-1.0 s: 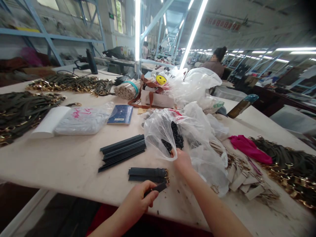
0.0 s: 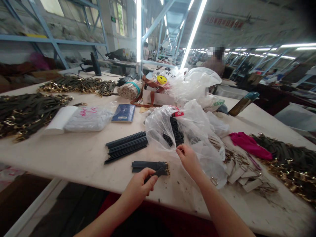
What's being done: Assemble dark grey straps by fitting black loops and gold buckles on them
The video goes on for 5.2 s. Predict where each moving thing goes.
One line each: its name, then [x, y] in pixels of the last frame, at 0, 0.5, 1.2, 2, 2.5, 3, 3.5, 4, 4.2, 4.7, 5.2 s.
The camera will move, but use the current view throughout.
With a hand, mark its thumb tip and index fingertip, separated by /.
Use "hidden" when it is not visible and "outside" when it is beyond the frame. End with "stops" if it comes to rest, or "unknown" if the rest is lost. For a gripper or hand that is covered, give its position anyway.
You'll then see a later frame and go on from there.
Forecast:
dark grey strap: [156, 174] [154, 167] [159, 180] [160, 187] [162, 180] [156, 186] [161, 189] [162, 187] [161, 190] [161, 196] [161, 208]
small black loop: [177, 148] [165, 166] [163, 179] [163, 185] [161, 181] [162, 187] hidden hidden hidden hidden hidden
gold buckle: hidden hidden hidden hidden [159, 180] [160, 184] [173, 183] [172, 186] [171, 186] hidden hidden
left hand: [157, 176]/[156, 176] [155, 169]/[155, 173] [156, 183]/[156, 189] [162, 187]/[163, 196] [159, 184]/[162, 178] [159, 187]/[155, 182] [165, 191]/[163, 192] [166, 191]/[163, 190] [161, 195]/[159, 191] [162, 202]/[161, 197] [157, 215]/[166, 206]
right hand: [177, 150]/[175, 151] [168, 165]/[166, 169] [164, 176]/[164, 177] [164, 184]/[164, 184] [163, 180]/[161, 180] [165, 183]/[160, 184] [167, 182]/[170, 190] [166, 181]/[167, 182] [164, 185]/[168, 186] [164, 191]/[165, 195] [166, 206]/[164, 212]

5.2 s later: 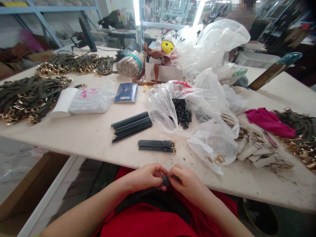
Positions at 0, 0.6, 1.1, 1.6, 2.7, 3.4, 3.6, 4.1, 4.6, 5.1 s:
dark grey strap: [165, 180] [164, 175] [163, 157] [150, 150] stops
dark grey strap: hidden hidden hidden hidden [158, 156] [152, 168] [151, 164] [148, 176] [163, 154] [163, 153]
small black loop: hidden hidden hidden hidden hidden hidden hidden [189, 125] [174, 145] [170, 146]
left hand: [162, 185]/[171, 179] [163, 179]/[164, 185] [166, 159]/[162, 159] [138, 129]/[138, 128] [158, 162]/[162, 153] [164, 157]/[166, 152] [164, 152]/[166, 153] [159, 153]/[167, 159] [165, 153]/[169, 158] [165, 155]/[167, 159]
right hand: [171, 178]/[169, 183] [169, 173]/[169, 176] [170, 154]/[167, 155] [161, 155]/[166, 141] [168, 149]/[165, 148] [182, 128]/[181, 127] [183, 129]/[182, 126] [189, 126]/[186, 124] [177, 142]/[173, 140] [171, 145]/[169, 141]

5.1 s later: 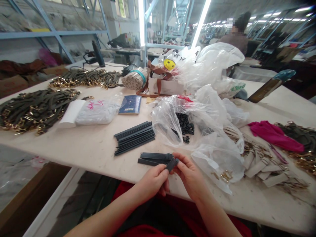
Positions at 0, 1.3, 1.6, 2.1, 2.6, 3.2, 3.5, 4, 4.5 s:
dark grey strap: [168, 169] [170, 171] [171, 170] [171, 167] [175, 180] [176, 173] [169, 169] [168, 165] [174, 173]
small black loop: [175, 161] [175, 168] [172, 169] hidden hidden hidden hidden hidden hidden
gold buckle: hidden hidden hidden hidden hidden [195, 176] [177, 176] [176, 169] [171, 173]
left hand: [170, 171]/[172, 175] [170, 175]/[172, 184] [173, 174]/[174, 184] [169, 171]/[169, 178] [176, 185]/[172, 195] [182, 178]/[178, 185] [177, 174]/[173, 179] [168, 168]/[169, 178] [171, 178]/[174, 182]
right hand: [177, 160]/[174, 156] [179, 166]/[178, 170] [177, 170]/[176, 164] [195, 174]/[193, 174] [215, 174]/[218, 177] [197, 175]/[195, 174] [177, 174]/[176, 174] [176, 170]/[176, 168] [175, 174]/[174, 171]

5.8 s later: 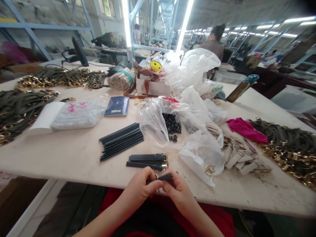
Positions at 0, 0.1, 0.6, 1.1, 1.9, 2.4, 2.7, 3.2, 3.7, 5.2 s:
dark grey strap: [163, 178] [162, 176] [157, 174] [158, 175] [154, 171] [156, 175] [156, 179] [156, 183] [159, 187] [159, 196]
small black loop: hidden hidden [172, 138] [172, 139] [159, 168] [153, 176] [157, 179] hidden hidden hidden
gold buckle: [157, 176] [155, 175] hidden hidden hidden hidden hidden [163, 178] [173, 186] [172, 197]
left hand: [161, 182]/[156, 183] [161, 181]/[160, 173] [157, 174]/[157, 176] [157, 176]/[157, 178] [154, 175]/[154, 180] [151, 181]/[157, 172] [155, 182]/[156, 171] [158, 185]/[156, 183] [162, 192]/[158, 186] [159, 200]/[166, 198]
right hand: [161, 183]/[161, 185] [165, 179]/[161, 180] [173, 140]/[173, 142] [174, 141]/[173, 143] [161, 168]/[161, 167] [157, 177]/[157, 174] [161, 176]/[159, 177] [162, 180]/[167, 185] [163, 185]/[162, 187] [162, 192]/[158, 189]

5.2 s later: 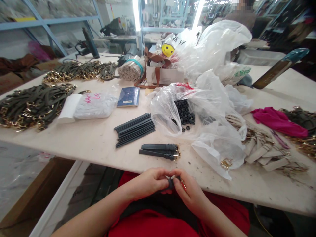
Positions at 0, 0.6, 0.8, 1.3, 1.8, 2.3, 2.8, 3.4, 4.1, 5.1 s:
dark grey strap: [171, 182] [169, 170] [166, 151] [158, 146] [158, 145] stops
dark grey strap: hidden hidden hidden hidden hidden [138, 137] [166, 184] [172, 161] [152, 161] [169, 158]
small black loop: hidden hidden hidden hidden hidden hidden hidden hidden [185, 128] [175, 153]
gold buckle: [183, 184] [181, 170] hidden hidden hidden [177, 143] stops
left hand: [171, 185]/[178, 184] [171, 174]/[171, 179] [165, 152]/[163, 148] [142, 137]/[142, 135] [140, 138]/[140, 140] [138, 140]/[139, 140] [169, 173]/[169, 171] [168, 168]/[166, 168] [164, 143]/[160, 147] [170, 159]/[169, 165]
right hand: [174, 179]/[170, 175] [175, 167]/[170, 164] [171, 151]/[171, 147] [172, 150]/[172, 143] [174, 150]/[172, 145] [178, 155]/[174, 150] [177, 145]/[174, 144] [191, 135]/[187, 136] [188, 129]/[186, 129] [177, 156]/[176, 150]

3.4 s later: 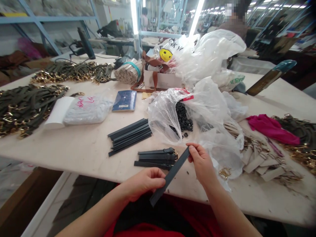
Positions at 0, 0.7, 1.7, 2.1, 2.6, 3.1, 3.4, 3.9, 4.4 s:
dark grey strap: [170, 175] [149, 177] [168, 173] [169, 179] [161, 195] [160, 204] [161, 208] [167, 186] [170, 191]
small black loop: hidden [184, 136] [174, 167] [171, 175] [169, 182] [173, 186] [174, 190] hidden hidden
left hand: [167, 184]/[165, 183] [162, 156]/[158, 160] [169, 174]/[168, 180] [171, 180]/[168, 189] [169, 186]/[172, 193] [169, 201]/[175, 178] [172, 205]/[181, 186] [178, 181]/[175, 189] [181, 188]/[177, 193]
right hand: [190, 146]/[186, 146] [186, 138]/[184, 137] [176, 170]/[175, 163] [173, 177]/[170, 169] [172, 176]/[173, 181] [175, 182]/[175, 184] [186, 176]/[182, 184] [229, 168]/[225, 165] [223, 174]/[224, 176]

